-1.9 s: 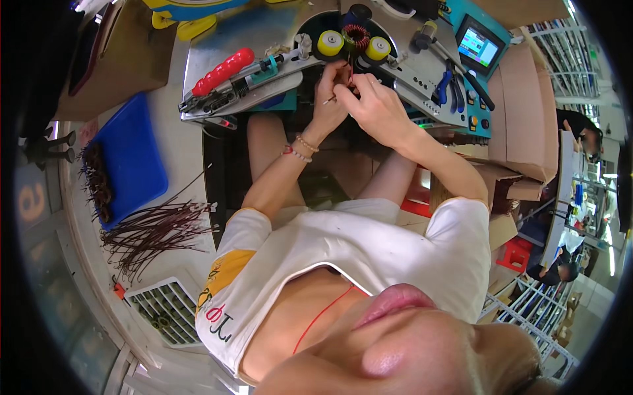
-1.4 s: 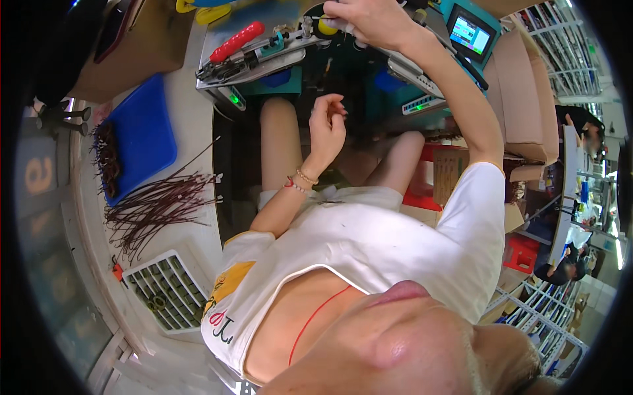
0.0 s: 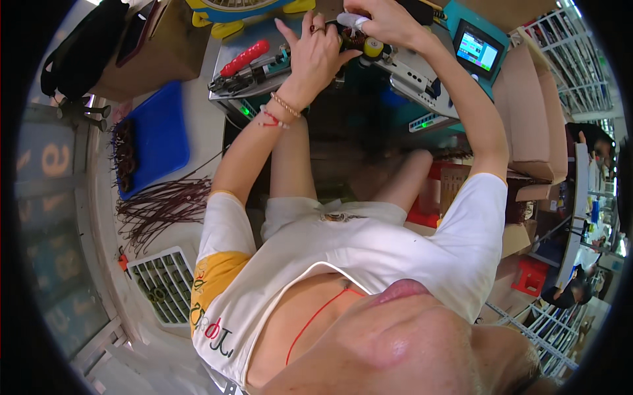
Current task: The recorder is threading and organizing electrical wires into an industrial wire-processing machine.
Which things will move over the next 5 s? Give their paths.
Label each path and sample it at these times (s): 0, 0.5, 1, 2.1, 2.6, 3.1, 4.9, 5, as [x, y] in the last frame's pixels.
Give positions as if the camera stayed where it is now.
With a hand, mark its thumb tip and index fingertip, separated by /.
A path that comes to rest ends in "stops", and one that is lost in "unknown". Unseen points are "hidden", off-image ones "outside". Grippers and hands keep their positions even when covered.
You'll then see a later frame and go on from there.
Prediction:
left hand: [355, 46]/[334, 31] [364, 48]/[342, 39] [365, 38]/[344, 33] [262, 20]/[255, 24] [259, 22]/[253, 24] [261, 31]/[251, 31] [130, 238]/[128, 238] [135, 239]/[133, 239]
right hand: [343, 15]/[355, 14] [356, 20]/[353, 18] [352, 21]/[351, 21] [337, 85]/[350, 54] [343, 90]/[350, 58] [326, 77]/[331, 57] [354, 187]/[352, 183] [354, 188]/[352, 184]

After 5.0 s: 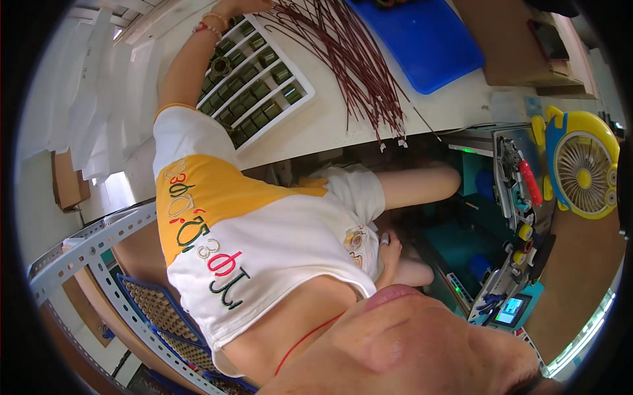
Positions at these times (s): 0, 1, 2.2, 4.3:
left hand: [266, 3]/[263, 0] [277, 19]/[288, 12] [249, 4]/[238, 2] [553, 248]/[548, 252]
right hand: [386, 234]/[387, 229] [378, 239]/[380, 231] [389, 237]/[390, 229] [456, 294]/[467, 282]

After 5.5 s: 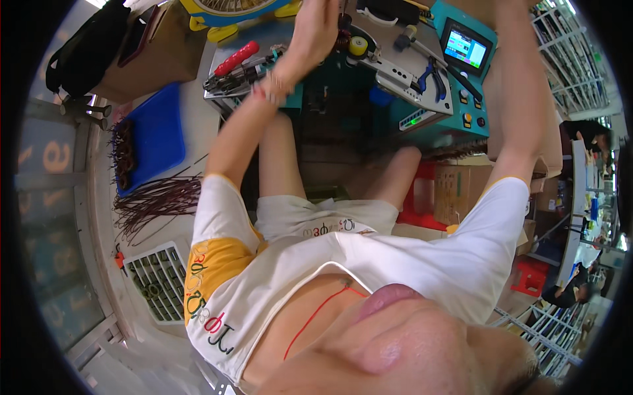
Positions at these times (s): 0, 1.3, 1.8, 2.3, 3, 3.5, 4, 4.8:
dark red copper wire: hidden [359, 113] [346, 24] [350, 26] [355, 28] [334, 28] hidden hidden
left hand: [318, 6]/[317, 2] [361, 112]/[370, 120] [344, 52]/[323, 37] [343, 51]/[326, 39] [325, 0]/[352, 7] [337, 50]/[318, 42] [335, 84]/[326, 71] [305, 21]/[317, 25]
right hand: outside [362, 101]/[346, 87] outside/[339, 9] [351, 20]/[344, 21] [399, 102]/[383, 93] outside/[320, 1] [409, 55]/[379, 22] [364, 38]/[351, 6]

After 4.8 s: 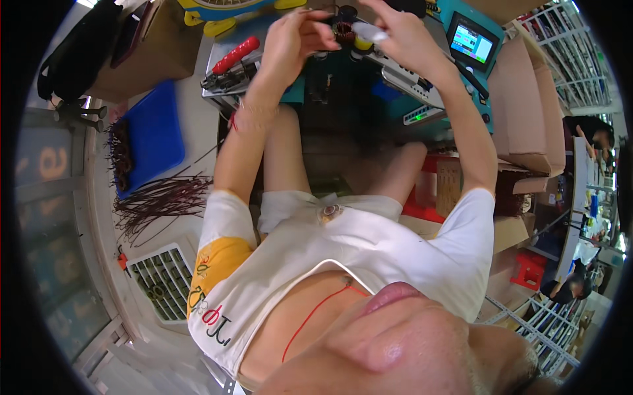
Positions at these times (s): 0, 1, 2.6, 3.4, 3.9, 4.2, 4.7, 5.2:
copper-wound toroidal coil: [343, 32] [343, 32] [343, 32] [354, 27] [243, 99] [140, 162] hidden hidden
red clamp lever handle: [235, 55] [235, 55] [235, 55] [166, 75] [230, 63] stops
left hand: [312, 14]/[324, 18] [343, 64]/[342, 58] [344, 39]/[323, 12] [152, 50]/[171, 80] [259, 110]/[238, 86] [151, 159]/[140, 158] [130, 178]/[129, 188] [162, 286]/[154, 285]
right hand: [374, 33]/outside [414, 108]/[397, 89] [371, 5]/outside [371, 38]/[359, 21] [267, 108]/[260, 81] [284, 131]/[272, 122] [349, 148]/[341, 146] [389, 138]/[385, 133]

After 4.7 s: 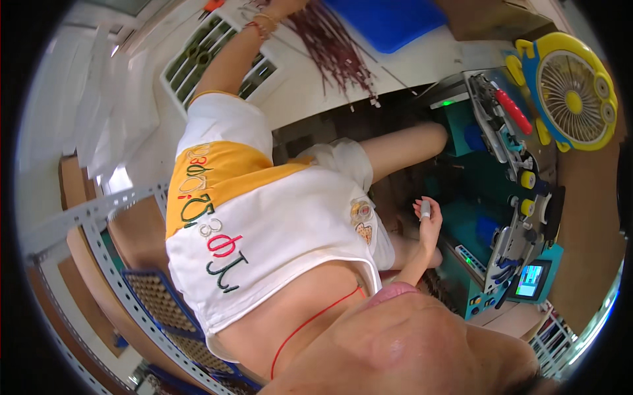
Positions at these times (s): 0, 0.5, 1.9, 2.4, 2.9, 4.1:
green ring core: hidden hidden [463, 177] [458, 180] hidden [537, 195]
left hand: outside [201, 60]/[197, 50] [477, 163]/[474, 193] [473, 177]/[462, 204] [560, 168]/[559, 158] [528, 111]/[530, 105]
right hand: [424, 205]/[423, 196] [441, 235]/[444, 230] [462, 240]/[484, 229] [480, 220]/[491, 203] [545, 216]/[551, 215] [419, 362]/[424, 363]

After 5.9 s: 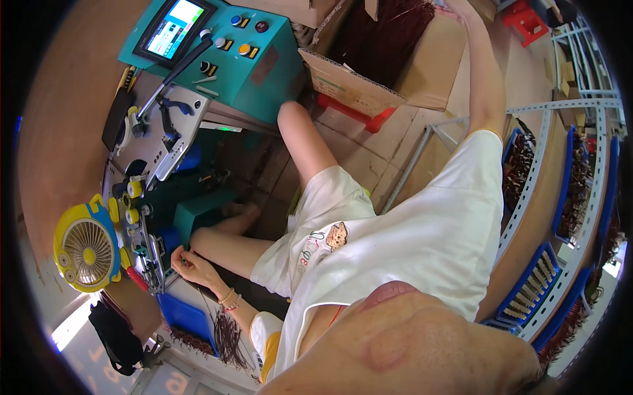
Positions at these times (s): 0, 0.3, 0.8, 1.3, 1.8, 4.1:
left hand: [182, 251]/[181, 247] [187, 258]/[185, 254] [191, 266]/[190, 261] [192, 258]/[191, 254] [181, 240]/[175, 236] [106, 196]/[102, 189]
right hand: [446, 2]/[445, 6] outside outside outside unknown

